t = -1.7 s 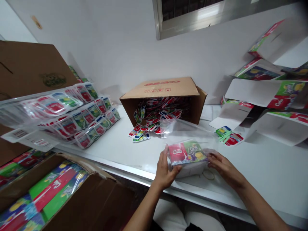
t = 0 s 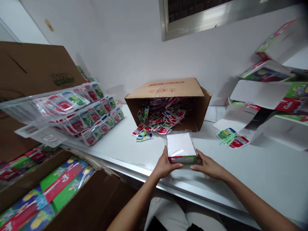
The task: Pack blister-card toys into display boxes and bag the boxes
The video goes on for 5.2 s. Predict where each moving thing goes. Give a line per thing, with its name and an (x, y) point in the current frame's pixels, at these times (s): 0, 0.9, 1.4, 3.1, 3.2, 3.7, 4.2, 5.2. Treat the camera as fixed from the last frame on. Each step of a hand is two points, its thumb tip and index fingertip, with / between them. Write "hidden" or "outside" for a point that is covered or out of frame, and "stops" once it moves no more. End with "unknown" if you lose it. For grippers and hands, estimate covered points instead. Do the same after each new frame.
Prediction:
clear plastic bag: (182, 153) (185, 162) (184, 170) (187, 166) (187, 165) (184, 157) (184, 155) (182, 157)
right hand: (191, 163)/(189, 149) (204, 176)/(201, 170) (200, 190)/(199, 191) (274, 175)/(258, 164) (243, 173)/(226, 167) (207, 174)/(202, 176) (211, 172)/(203, 166) (201, 169)/(197, 167)

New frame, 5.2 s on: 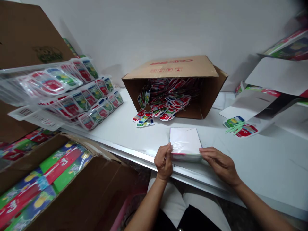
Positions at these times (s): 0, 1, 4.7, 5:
closed Cola/Sprite display box: (185, 143) (186, 144) hidden (46, 159)
clear plastic bag: (185, 146) (186, 146) hidden (46, 159)
open display box with white interior: (295, 119) hidden outside (267, 115)
left hand: (169, 151)/(172, 145) (168, 145)/(167, 150) unknown
right hand: (205, 158)/(201, 156) (201, 148)/(199, 151) (289, 100)/(279, 105) unknown

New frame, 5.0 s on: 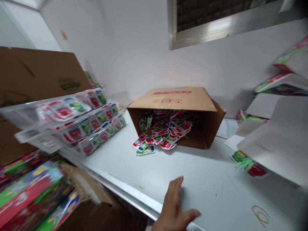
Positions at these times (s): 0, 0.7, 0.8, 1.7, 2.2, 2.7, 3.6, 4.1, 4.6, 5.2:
open display box with white interior: (279, 159) (155, 177) (152, 171) (147, 162) stops
stack of red and blue-green toy cards: hidden hidden hidden (201, 191) (194, 183) (197, 192) (196, 190) (201, 200) stops
left hand: (198, 221)/(182, 179) (159, 196)/(145, 180) (156, 194)/(146, 181) (196, 198)/(189, 179) (195, 190)/(189, 176) (195, 195)/(197, 197) (194, 196)/(189, 187) (198, 203)/(197, 200) (199, 205)/(192, 188) (199, 204)/(196, 198)

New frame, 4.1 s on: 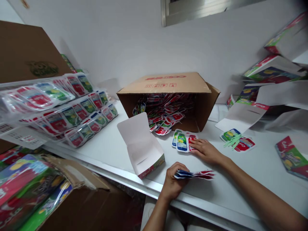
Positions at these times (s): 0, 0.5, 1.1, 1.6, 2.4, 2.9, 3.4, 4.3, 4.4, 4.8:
stack of red and blue-green toy cards: (194, 175) (193, 172) (194, 173) (197, 177) (192, 169) (188, 165) (190, 166) (190, 167) (191, 167) (194, 170)
red and green toy card: hidden hidden hidden hidden hidden hidden hidden (183, 146) (183, 146) (187, 155)
left hand: (191, 178)/(190, 175) (193, 179)/(186, 165) (193, 178)/(190, 173) (191, 180)/(182, 163) (187, 174)/(179, 157) (186, 172)/(183, 166) (186, 171)/(178, 155) (187, 173)/(183, 162) (187, 173)/(183, 162) (189, 177)/(181, 160)
right hand: (193, 150)/(188, 144) (193, 154)/(188, 148) (191, 156)/(187, 147) (193, 159)/(204, 173) (193, 158)/(202, 167) (175, 122)/(169, 119) (200, 149)/(191, 164) (190, 144)/(187, 144) (192, 144)/(189, 144) (183, 155)/(188, 159)

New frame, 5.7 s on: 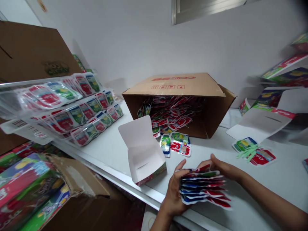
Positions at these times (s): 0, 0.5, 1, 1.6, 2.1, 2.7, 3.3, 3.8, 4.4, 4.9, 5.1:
stack of red and blue-green toy cards: (204, 188) (202, 187) (202, 185) (200, 178) (200, 182) (198, 182) (199, 184) (200, 186) (200, 185) (198, 182) (199, 183)
red and green toy card: (180, 148) (185, 140) (194, 169) hidden hidden hidden hidden hidden hidden hidden hidden
red and green toy card: (166, 144) (166, 144) (166, 144) (166, 144) (166, 144) (181, 141) (196, 157) (201, 169) hidden hidden hidden
left hand: (198, 199)/(188, 171) (196, 199)/(189, 172) (197, 194)/(188, 174) (196, 187)/(183, 164) (196, 191)/(189, 173) (195, 192)/(188, 173) (195, 196)/(190, 177) (196, 195)/(191, 176) (195, 196)/(187, 172) (193, 193)/(186, 177) (192, 194)/(186, 176)
right hand: (206, 158)/(194, 172) (194, 140)/(189, 139) (197, 174)/(189, 171) (206, 162)/(200, 163) (192, 148)/(187, 147) (183, 143)/(181, 147) (198, 146)/(199, 153) (200, 160)/(204, 167) (205, 154)/(191, 164) (176, 129)/(172, 127) (181, 131)/(178, 133)

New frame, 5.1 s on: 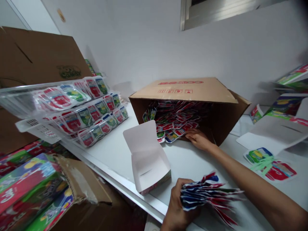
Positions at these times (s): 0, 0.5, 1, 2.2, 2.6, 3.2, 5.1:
red and green toy card: hidden hidden hidden (192, 140) (201, 177) hidden hidden
left hand: (201, 208)/(194, 188) (201, 207)/(193, 188) (203, 207)/(192, 182) (202, 206)/(193, 179) (208, 213)/(198, 186) (207, 210)/(197, 186) unknown
right hand: (187, 137)/(184, 138) (182, 134)/(179, 135) (217, 171)/(213, 180) (199, 148)/(193, 146) (217, 162)/(206, 181) (194, 135)/(191, 136) (203, 156)/(201, 160)

